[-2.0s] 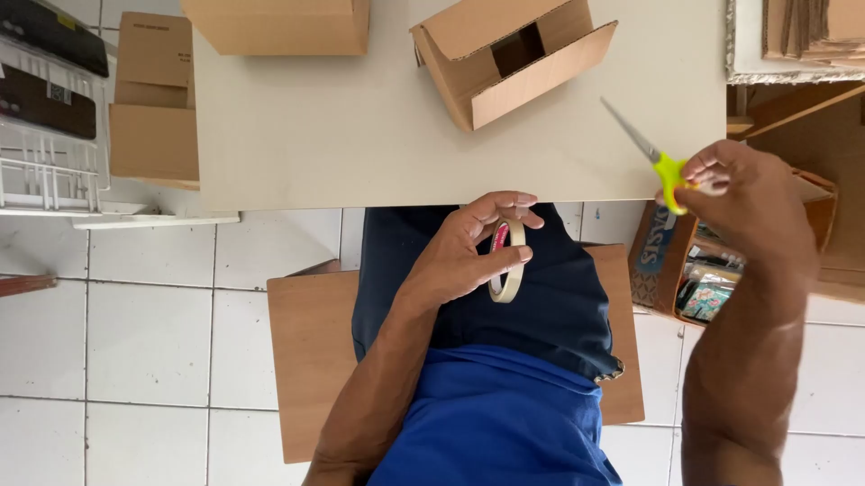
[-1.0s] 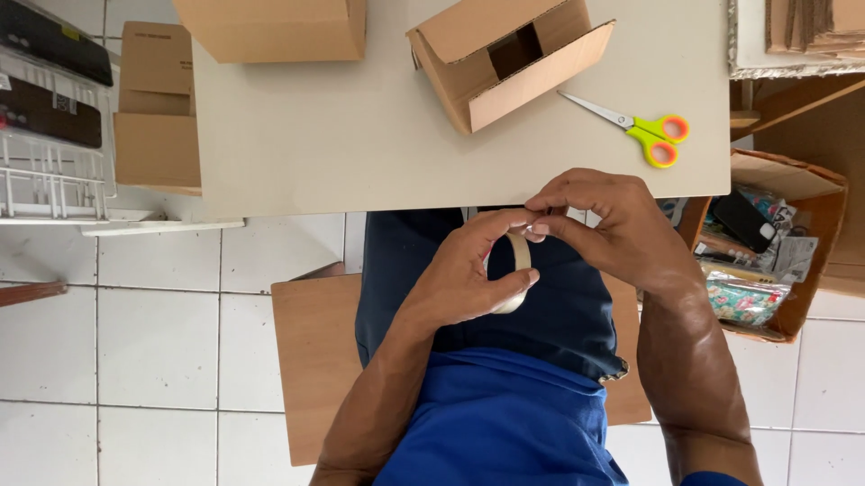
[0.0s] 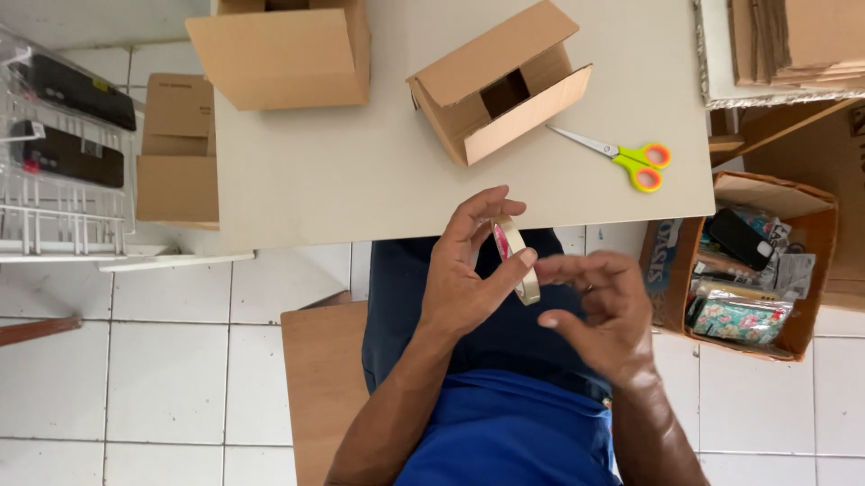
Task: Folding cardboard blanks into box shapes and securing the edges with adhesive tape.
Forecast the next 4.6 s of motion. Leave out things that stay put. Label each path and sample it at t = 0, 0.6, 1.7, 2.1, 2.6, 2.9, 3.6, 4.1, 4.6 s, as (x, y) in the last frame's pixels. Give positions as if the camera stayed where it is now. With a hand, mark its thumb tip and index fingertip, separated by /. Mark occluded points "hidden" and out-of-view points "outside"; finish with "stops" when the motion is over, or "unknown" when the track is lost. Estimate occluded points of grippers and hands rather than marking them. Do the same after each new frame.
roll of clear adhesive tape: (515, 259) (632, 168) (663, 56) stops
small brown cardboard box: (497, 86) (504, 72) (496, 58) (490, 80) stops
left hand: (534, 256)/(506, 188) (553, 130)/(520, 46) (525, 86)/(500, 29) (512, 114)/(507, 52) (547, 121)/(512, 61) (537, 125)/(522, 60) (543, 120)/(535, 66) (539, 120)/(550, 55) (541, 122)/(559, 69)
right hand: (539, 320)/(582, 257) (607, 209)/(634, 196) (598, 102)/(598, 80) (614, 46)/(614, 31) (615, 75)/(602, 74) (601, 73)/(589, 79) (579, 62)/(569, 67) (571, 55)/(560, 65) (572, 55)/(565, 69)

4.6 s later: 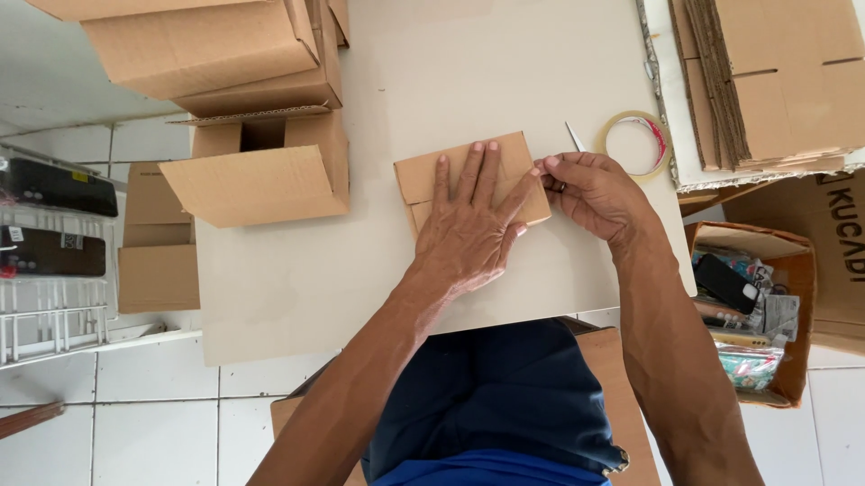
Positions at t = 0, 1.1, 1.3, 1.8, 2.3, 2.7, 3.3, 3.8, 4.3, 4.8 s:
small brown cardboard box: (472, 186) (471, 188) (469, 188) (469, 190) (466, 186) (464, 199) (472, 208) (469, 196) (462, 174) (460, 170)
left hand: (521, 226)/(535, 175) (522, 222)/(528, 178) (525, 223)/(529, 177) (524, 224)/(527, 177) (523, 221)/(527, 173) (471, 224)/(483, 179) (484, 234)/(473, 192) (462, 240)/(468, 195) (495, 244)/(477, 180) (520, 234)/(495, 213)
right hand: (545, 159)/(540, 169) (534, 163)/(539, 172) (541, 176)/(534, 174) (544, 192)/(540, 170) (546, 183)/(536, 161) (538, 169)/(519, 152) (502, 192)/(506, 175) (502, 255)/(489, 215) (517, 221)/(500, 195) (532, 198)/(501, 192)

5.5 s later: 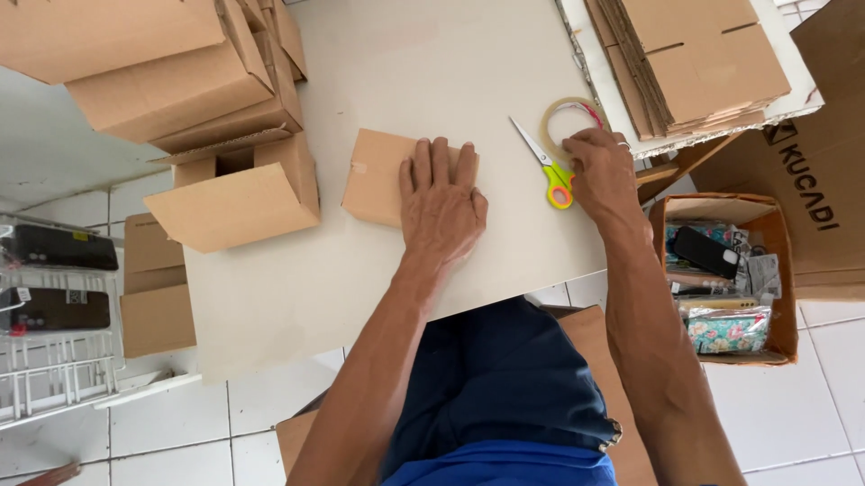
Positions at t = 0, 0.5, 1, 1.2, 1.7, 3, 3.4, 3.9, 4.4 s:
roll of clear adhesive tape: (572, 130) (523, 165) (527, 184) (525, 191) (547, 195) (512, 201) (500, 211) (503, 215) (501, 222)
left hand: (476, 193)/(470, 149) (478, 191)/(492, 173) (480, 177)/(490, 168) (479, 171)/(491, 168) (479, 167)/(492, 168) (505, 174)/(503, 169) (499, 183)/(499, 173) (501, 187)/(497, 174) (501, 197)/(499, 181)
right hand: (576, 159)/(563, 145) (544, 196)/(539, 186) (555, 221)/(550, 208) (563, 220)/(552, 204) (587, 218)/(573, 195) (542, 226)/(537, 199) (519, 243)/(527, 195) (529, 228)/(533, 197) (505, 210)/(499, 181)

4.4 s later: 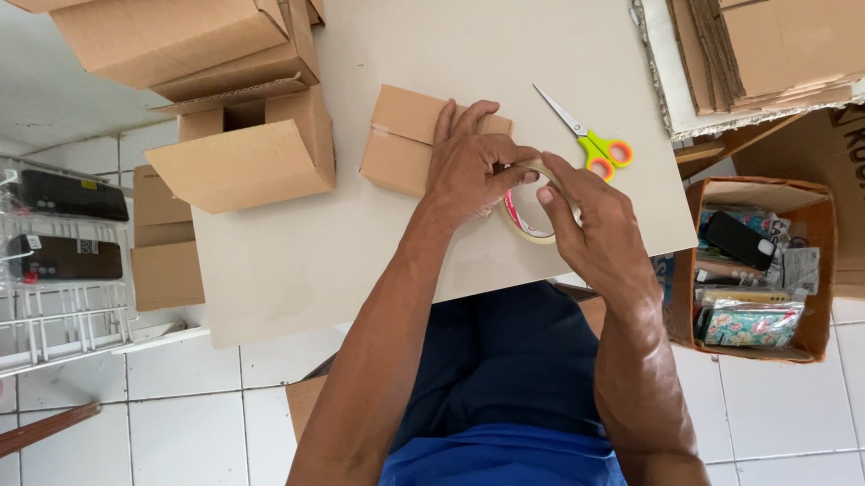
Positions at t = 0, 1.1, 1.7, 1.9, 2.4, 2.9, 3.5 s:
roll of clear adhesive tape: (538, 200) (553, 185) (552, 193) (552, 191) (580, 174) (571, 173) (565, 167)
left hand: (538, 171)/(537, 153) (536, 165)/(536, 145) (533, 168)/(538, 150) (541, 161)/(538, 151) (525, 144)/(537, 139) (552, 189)/(547, 167) (536, 154)/(535, 141)
right hand: (545, 188)/(542, 154) (580, 167)/(572, 142) (557, 188)/(565, 152) (587, 188)/(594, 153) (600, 184)/(622, 160) (589, 177)/(613, 159) (602, 182)/(611, 171)

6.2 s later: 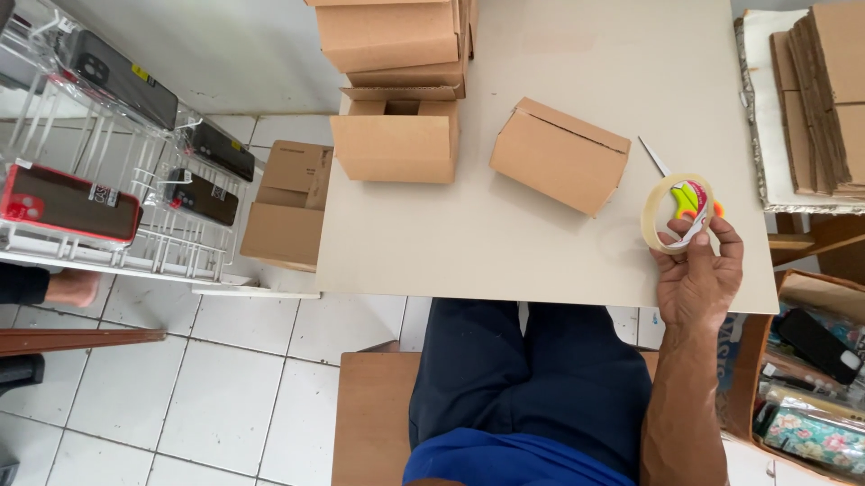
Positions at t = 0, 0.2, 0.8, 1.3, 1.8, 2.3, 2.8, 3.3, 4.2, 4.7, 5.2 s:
roll of clear adhesive tape: (677, 213) (676, 215) (667, 217) (646, 276) (671, 337) (713, 300) (682, 301) (673, 326) (600, 332) (587, 335) (664, 289)
right hand: (700, 232)/(713, 221) (699, 232)/(711, 222) (687, 237)/(712, 199) (697, 300)/(706, 268) (693, 347)/(714, 326) (741, 319)/(774, 286) (694, 312)/(727, 274) (717, 349)/(728, 293) (622, 372)/(656, 367) (604, 359)/(611, 313) (706, 322)/(734, 278)

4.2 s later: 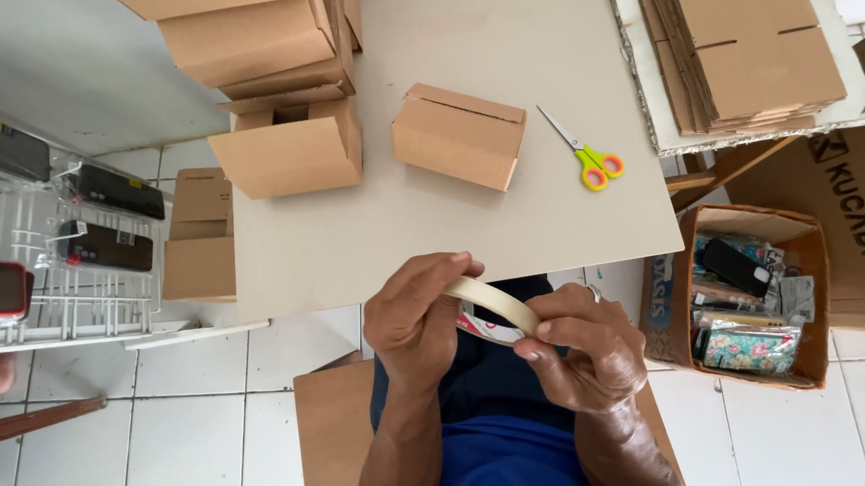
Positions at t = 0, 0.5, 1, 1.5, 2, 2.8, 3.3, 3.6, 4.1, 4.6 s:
roll of clear adhesive tape: (491, 311) (480, 316) (544, 256) (517, 283) (530, 300) (547, 305) (531, 303) (526, 306) (527, 307) (546, 300)
left hand: (451, 276)/(467, 261) (461, 282)/(472, 266) (495, 301)/(472, 272) (508, 306)/(499, 283) (528, 336)/(542, 312) (531, 355)/(546, 343) (546, 336)/(540, 340) (546, 331)/(548, 333) (545, 345)/(554, 339) (551, 341)/(562, 351)
right hand: (518, 344)/(547, 333) (501, 335)/(496, 290) (591, 278)/(611, 232) (549, 268)/(543, 247) (549, 266)/(537, 260) (558, 265)/(563, 252) (540, 265)/(541, 257) (532, 267)/(536, 257) (530, 269)/(532, 261) (549, 261)/(538, 245)

